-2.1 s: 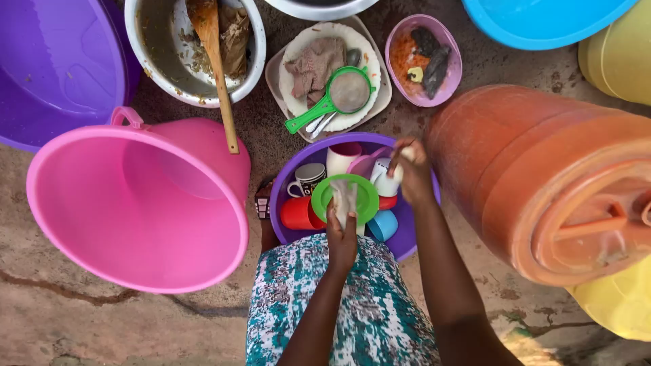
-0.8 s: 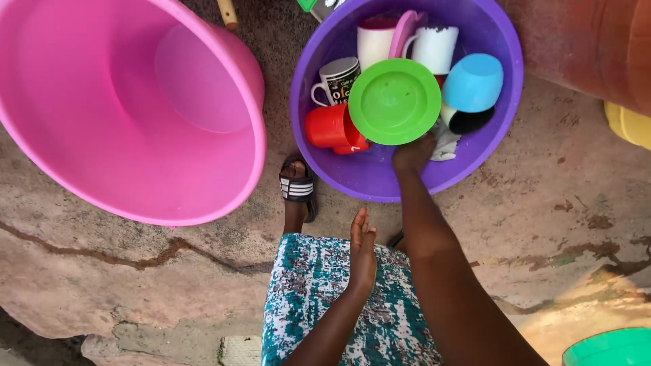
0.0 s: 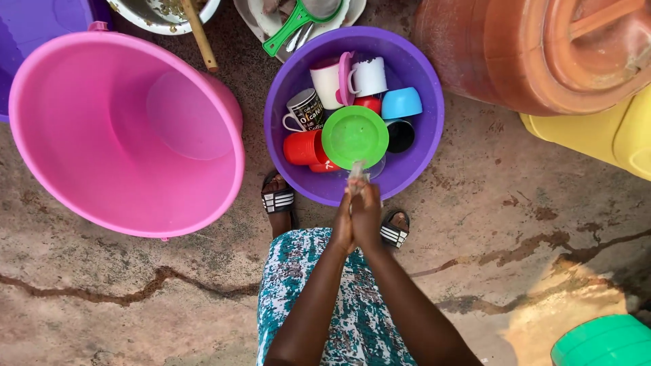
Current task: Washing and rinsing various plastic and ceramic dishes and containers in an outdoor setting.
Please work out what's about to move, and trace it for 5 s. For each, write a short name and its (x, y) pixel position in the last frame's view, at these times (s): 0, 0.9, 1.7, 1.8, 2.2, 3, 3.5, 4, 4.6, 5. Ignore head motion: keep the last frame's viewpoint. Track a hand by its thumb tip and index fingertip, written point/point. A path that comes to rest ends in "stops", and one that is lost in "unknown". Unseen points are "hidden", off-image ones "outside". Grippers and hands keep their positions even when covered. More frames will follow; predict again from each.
white dishcloth: (358, 175) (355, 179) (379, 182) (372, 178) (363, 175) (356, 183) (374, 165) (356, 175) (355, 161) (353, 172)
left hand: (349, 195)/(362, 190) (360, 195)/(365, 183) (365, 187)/(355, 169) (363, 188)/(362, 171) (357, 187)/(358, 173) (354, 183)/(362, 174) (368, 187)/(371, 180) (358, 190)/(358, 174) (342, 173)/(348, 170) (349, 174)/(350, 166)
right hand: (362, 189)/(356, 182) (370, 169)/(368, 164) (361, 198)/(360, 200) (362, 194)/(362, 190) (365, 182)/(368, 164) (367, 157)/(359, 155) (369, 156)/(367, 149) (368, 167)/(365, 167) (349, 176)/(358, 152) (602, 49)/(595, 44)

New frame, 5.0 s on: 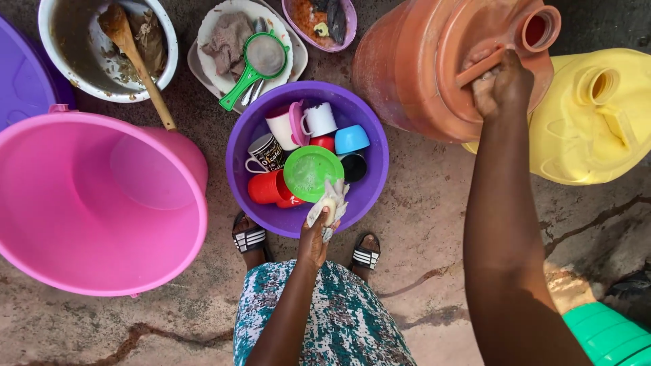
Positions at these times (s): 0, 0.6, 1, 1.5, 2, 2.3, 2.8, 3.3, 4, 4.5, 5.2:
white dishcloth: (331, 203) (322, 198) (313, 198) (308, 200) (307, 197) (307, 193) (299, 179) (300, 160) (304, 167) (287, 185) (291, 188)
cream soap bar: (328, 209) (322, 203) (314, 204) (308, 207) (306, 204) (307, 198) (300, 184) (301, 163) (305, 172) (285, 191) (292, 189)
orange jerrycan: (456, 67) (484, 243) (492, 235) (466, 187) stops
yellow jerrycan: (582, 120) (582, 120) (582, 120) (568, 90) (466, 109) (473, 113) (483, 96) stops
pale yellow jerrycan with label: hidden hidden hidden hidden outside outside outside outside (414, 13) (405, 37) (413, 16)
left hand: (325, 207)/(328, 199) (321, 203)/(319, 197) (312, 204)/(311, 197) (308, 203)/(306, 197) (306, 200)/(303, 192) (304, 196)/(302, 186) (297, 175)/(292, 166) (300, 172)/(298, 171) (301, 172)/(297, 168) (284, 192)/(285, 184) (288, 190)/(290, 181)
right hand: (511, 46)/(505, 44) (547, 272)/(533, 285) (527, 254)/(517, 266) (594, 96)/(622, 78) (463, 119)/(480, 108) (464, 119)/(475, 112) outside outside (423, 46)/(424, 32) (398, 87)/(403, 69) (301, 172)/(298, 158)

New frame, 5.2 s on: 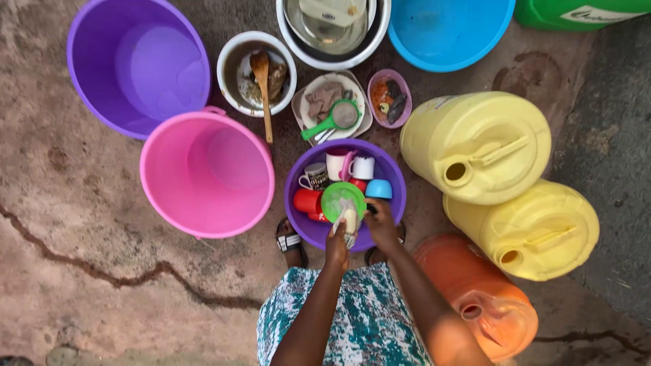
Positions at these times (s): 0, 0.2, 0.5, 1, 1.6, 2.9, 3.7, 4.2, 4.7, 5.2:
white dishcloth: (345, 219) (354, 215) (361, 217) (344, 210) (336, 206) (342, 205) (252, 145) (232, 125) (250, 121) (318, 134)
cream soap bar: (350, 220) hidden hidden hidden hidden (328, 104) stops
pink bucket: (207, 174) (207, 174) (207, 174) (207, 174) (207, 174) (207, 174) (185, 204) (173, 198) (165, 216) (165, 216)
large empty purple basin: (138, 65) (138, 65) (138, 65) (138, 65) (138, 65) (138, 65) (138, 65) (163, 131) (121, 97) (159, 89)
left hand: (345, 219)/(345, 213) (356, 222)/(359, 216) (358, 215)/(346, 209) (348, 216)/(354, 216) (336, 203)/(339, 200) (331, 200)/(315, 186) (259, 240)/(263, 235) (258, 235)/(265, 232) (244, 234)/(260, 226) (276, 252)/(284, 243)
right hand: (363, 211)/(366, 200) (359, 200)/(354, 197) (365, 202)/(357, 202) (344, 217)/(348, 206) (336, 209)/(339, 199) (337, 200)/(336, 194) (249, 143)/(249, 138) (223, 107)/(228, 102) (243, 97)/(249, 91) (300, 127)/(311, 125)

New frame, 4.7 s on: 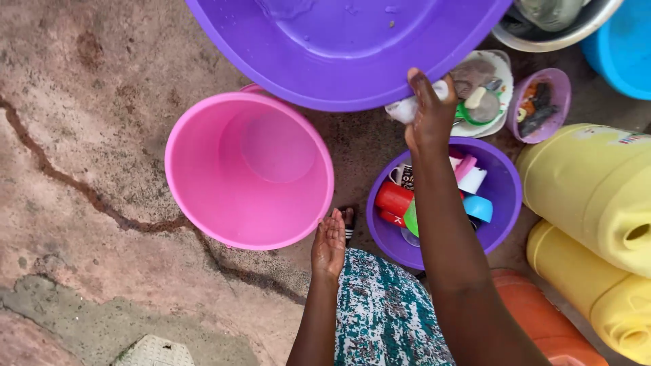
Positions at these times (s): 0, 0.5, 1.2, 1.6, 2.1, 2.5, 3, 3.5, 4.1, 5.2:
white dishcloth: (409, 106) (513, 173) (539, 131) (504, 277) (463, 284) (408, 282) (423, 352) (431, 360) (419, 352) (492, 305)
large empty purple basin: (346, 41) (602, 137) outside outside outside outside hidden outside outside outside
left hand: (316, 220)/(329, 212) (354, 258)/(356, 244) (356, 261)/(354, 249) (383, 223)/(363, 202) (387, 308)/(378, 286) (392, 339)/(393, 323) (422, 303)/(421, 303) (433, 309)/(439, 257) (410, 326)/(366, 288) (344, 363)/(350, 343)
right hand: (419, 73)/(427, 66) (492, 153)/(507, 155) (506, 131)/(515, 128) (515, 256)/(531, 254) (456, 282)/(472, 267) (393, 300)/(395, 282) outside/(413, 318) (420, 363)/(425, 354) (413, 357)/(421, 347) (473, 322)/(487, 294)

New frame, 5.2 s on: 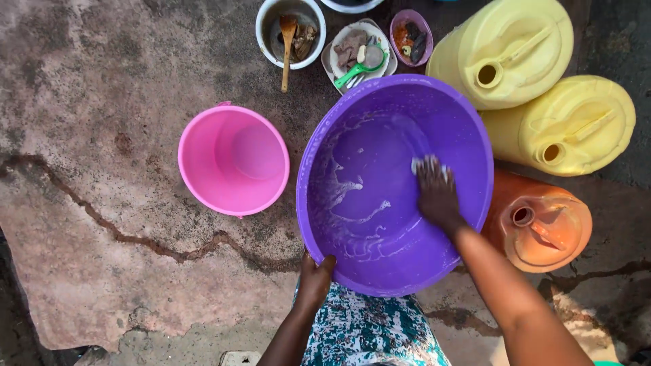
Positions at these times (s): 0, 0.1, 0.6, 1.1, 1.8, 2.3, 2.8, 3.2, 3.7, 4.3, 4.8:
white dishcloth: (425, 167) (415, 204) (437, 159) (388, 150) (362, 178) (379, 222) (357, 202) (363, 202) (361, 215) (397, 220) (362, 222)
large empty purple basin: (395, 185) (390, 185) (407, 212) (413, 212) (396, 175) (389, 166) (366, 138) (355, 134) (371, 131) (360, 147) (371, 179)
left hand: (332, 256)/(334, 245) (334, 254)/(333, 242) (347, 280)/(336, 257) (355, 289)/(351, 265) (338, 261)/(331, 246) (334, 231)/(323, 211) (337, 183)/(296, 163) (333, 179)/(301, 150) (336, 188)/(309, 154) (305, 188)/(279, 147) (337, 235)/(325, 187)
right hand: (422, 188)/(417, 161) (411, 225)/(410, 196) (428, 181)/(426, 154) (388, 163)/(384, 137) (352, 193)/(356, 169) (371, 230)/(369, 222) (362, 214)/(354, 197) (361, 210)/(360, 195) (362, 225)/(359, 205) (395, 243)/(387, 222) (355, 233)/(351, 222)

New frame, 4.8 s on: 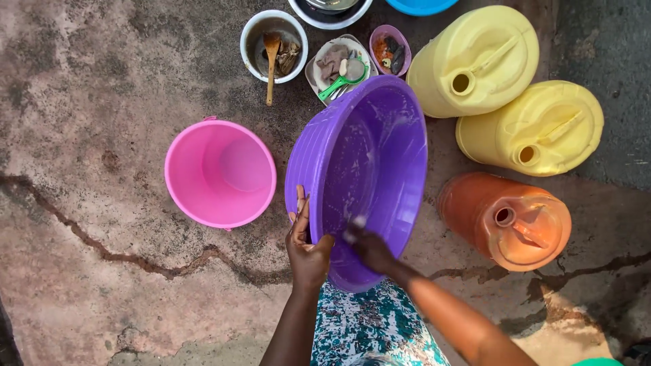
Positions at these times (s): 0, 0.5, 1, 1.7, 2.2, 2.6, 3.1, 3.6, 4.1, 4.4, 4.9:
white dishcloth: (355, 228) (386, 117) (423, 190) (391, 212) (390, 207) (420, 181) (436, 201) (419, 195) (488, 119) (429, 199) hidden
large empty purple basin: (356, 183) (383, 217) (343, 137) (412, 167) (421, 197) (403, 231) (399, 213) (414, 207) (405, 216) (414, 224) (366, 152)
left hand: (324, 242)/(310, 193) (356, 269)/(347, 218) (314, 223)/(283, 198) (360, 204)/(361, 198) (356, 229)/(357, 224) (349, 231)/(351, 219) (340, 234)/(343, 216) (348, 225)/(350, 210) (303, 238)/(311, 238) (339, 247)/(347, 230) (260, 231)/(275, 220)
right hand: (349, 239)/(344, 227) (398, 144)/(383, 121) (404, 183)/(408, 170) (395, 222)/(402, 204) (366, 237)/(355, 204) (416, 173)/(411, 169) (369, 198)/(376, 198) (354, 205)/(361, 196) (485, 92)/(466, 112) (400, 176)/(407, 174) (483, 122)/(465, 112)

